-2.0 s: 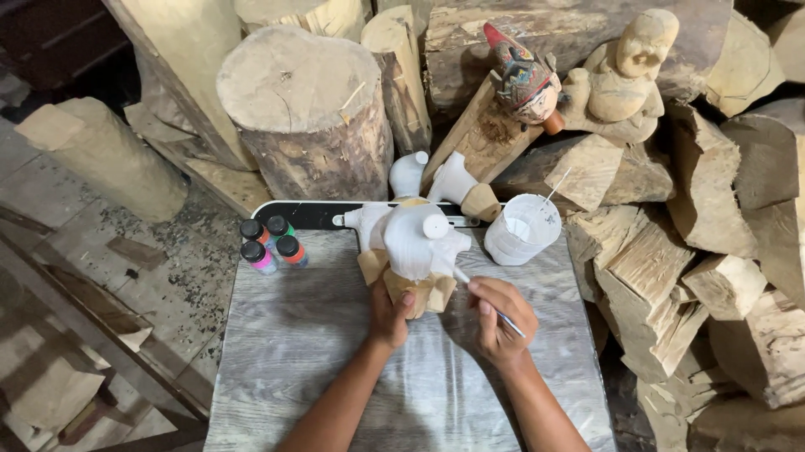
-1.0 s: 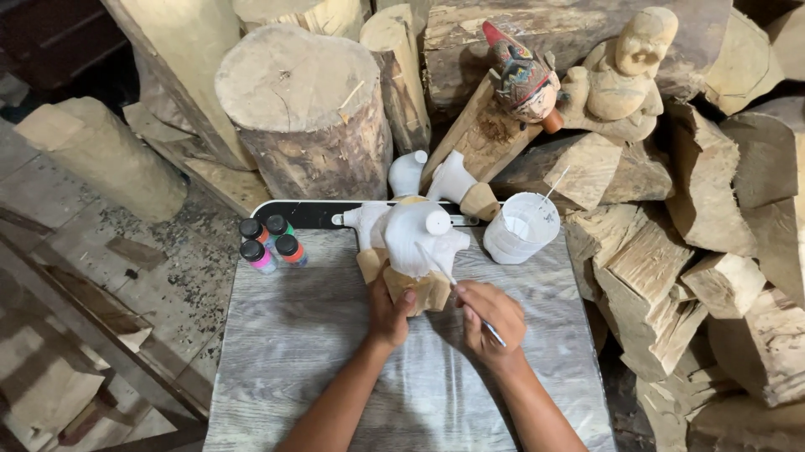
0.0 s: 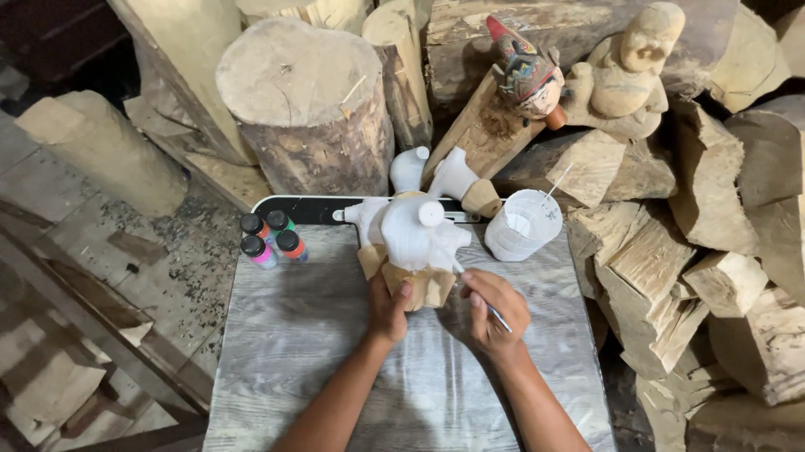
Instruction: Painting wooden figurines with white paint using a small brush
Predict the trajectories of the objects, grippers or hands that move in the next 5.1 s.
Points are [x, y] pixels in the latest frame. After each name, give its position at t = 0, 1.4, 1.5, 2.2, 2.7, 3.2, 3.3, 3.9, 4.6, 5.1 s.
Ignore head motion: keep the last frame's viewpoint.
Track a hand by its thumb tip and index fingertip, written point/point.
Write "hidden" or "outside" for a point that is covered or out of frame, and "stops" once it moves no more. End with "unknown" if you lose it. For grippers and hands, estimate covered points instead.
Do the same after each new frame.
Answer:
left hand: [407, 284]/[408, 251] [412, 282]/[411, 256] [414, 284]/[412, 260] [417, 287]/[412, 266] [419, 286]/[413, 266] stops
right hand: [477, 294]/[465, 279] [486, 289]/[463, 281] [490, 291]/[467, 280] [484, 294]/[461, 287] [492, 290]/[468, 284] [489, 292]/[465, 288] [492, 284]/[470, 271] [486, 289]/[466, 280] [488, 297]/[467, 288] [486, 286]/[467, 277]

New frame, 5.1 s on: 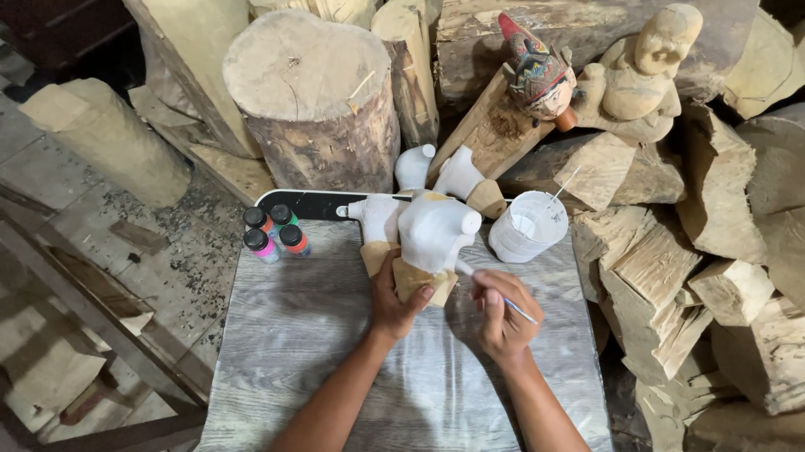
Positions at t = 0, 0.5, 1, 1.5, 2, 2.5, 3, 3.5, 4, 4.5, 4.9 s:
left hand: [429, 289]/[415, 257] [431, 287]/[417, 255] [431, 288]/[416, 256] [431, 288]/[421, 261] [431, 288]/[417, 255] [428, 287]/[420, 258] [415, 283]/[415, 256] [421, 286]/[416, 255] [438, 293]/[411, 250] [405, 276]/[404, 247] [402, 279]/[406, 261]
right hand: [494, 288]/[475, 278] [506, 291]/[482, 288] [518, 288]/[494, 287] [506, 290]/[484, 280] [529, 291]/[493, 293] [506, 295]/[482, 281] [502, 287]/[481, 277] [496, 288]/[478, 275] [511, 283]/[488, 274] [506, 286]/[482, 281] [498, 288]/[482, 281]

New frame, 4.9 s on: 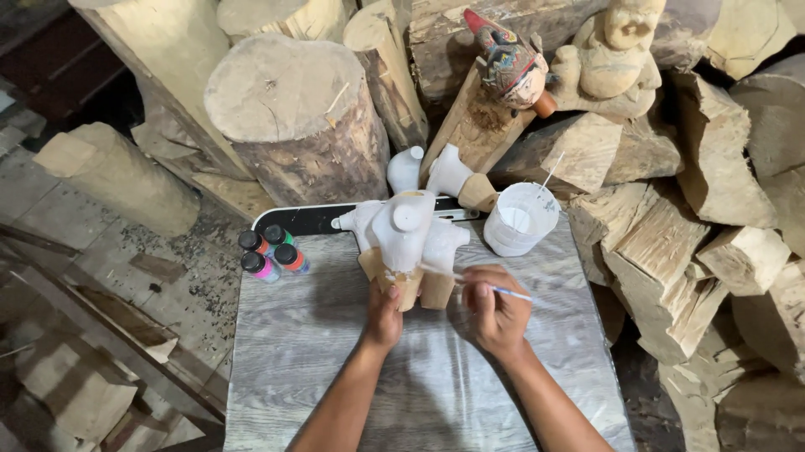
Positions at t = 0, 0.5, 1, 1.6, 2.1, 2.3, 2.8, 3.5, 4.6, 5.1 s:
left hand: [396, 285]/[399, 266] [385, 281]/[407, 262] [383, 275]/[408, 261] [407, 276]/[413, 264] [400, 286]/[412, 261] [415, 296]/[423, 264] [403, 285]/[413, 261] [403, 278]/[407, 254] [420, 278]/[407, 258] [422, 277]/[405, 257]
right hand: [483, 284]/[468, 280] [482, 273]/[465, 269] [528, 247]/[525, 246] [548, 215]/[545, 215] [605, 225]/[590, 221] [596, 227]/[583, 224] [529, 213]/[542, 218] [586, 198]/[573, 208] [465, 274]/[453, 257] [461, 291]/[447, 275]

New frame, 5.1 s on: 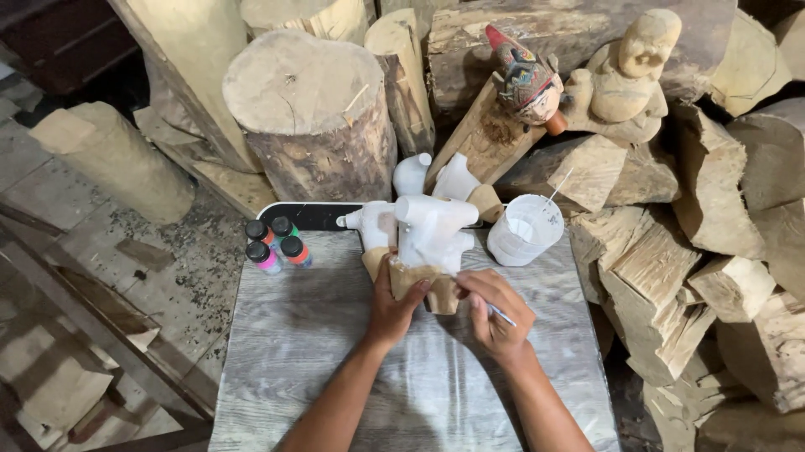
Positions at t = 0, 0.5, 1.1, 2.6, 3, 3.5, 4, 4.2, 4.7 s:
left hand: [428, 279]/[413, 258] [426, 276]/[412, 261] [430, 279]/[414, 260] [428, 281]/[412, 259] [428, 280]/[409, 257] [432, 281]/[412, 258] [421, 278]/[407, 257] [417, 273]/[406, 254] [411, 274]/[413, 266]
right hand: [473, 294]/[459, 278] [469, 292]/[453, 275] [465, 284]/[456, 265] [482, 287]/[467, 267] [457, 301]/[443, 285] [492, 285]/[468, 274] [553, 229]/[554, 231] [544, 224]/[550, 235] [607, 236]/[593, 233]

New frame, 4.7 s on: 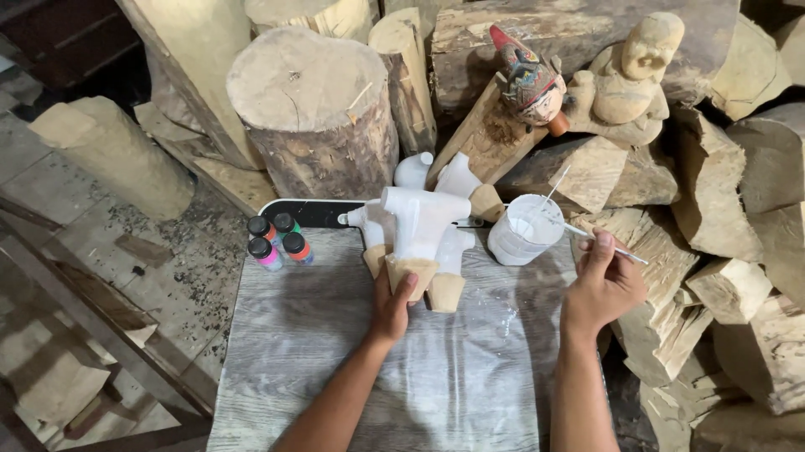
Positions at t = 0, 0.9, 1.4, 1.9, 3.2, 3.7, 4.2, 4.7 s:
left hand: [412, 272]/[414, 264] [417, 273]/[416, 269] [423, 276]/[419, 270] [423, 274]/[419, 268] [420, 271]/[418, 267] [422, 271]/[421, 270] [417, 270]/[421, 270] [414, 254]/[415, 246]
right hand: [607, 236]/[593, 233] [501, 278]/[480, 270] [497, 278]/[480, 265] [503, 272]/[486, 255] [502, 212]/[475, 212] [507, 212]/[482, 220] [495, 214]/[474, 211] [485, 220]/[462, 214]

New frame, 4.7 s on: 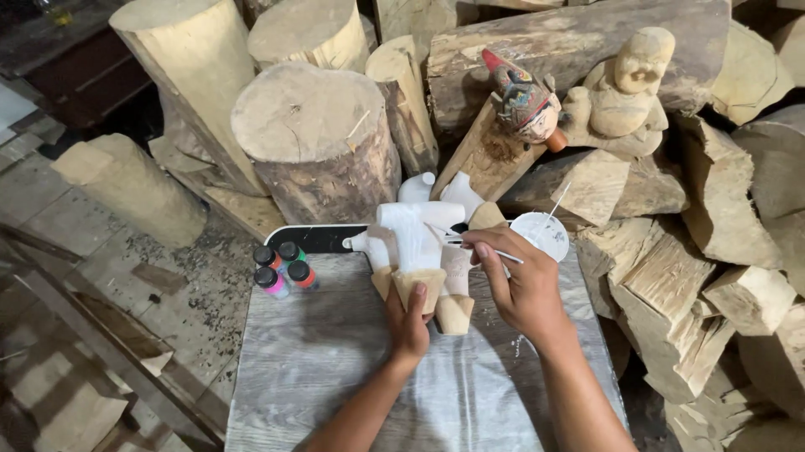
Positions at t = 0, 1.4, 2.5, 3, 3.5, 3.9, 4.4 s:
right hand: [483, 245]/[460, 240] [480, 236]/[463, 245] [574, 204]/[573, 223] [542, 231]/[546, 247] [480, 243]/[467, 234] [478, 244]/[462, 244] [475, 249]/[455, 244]

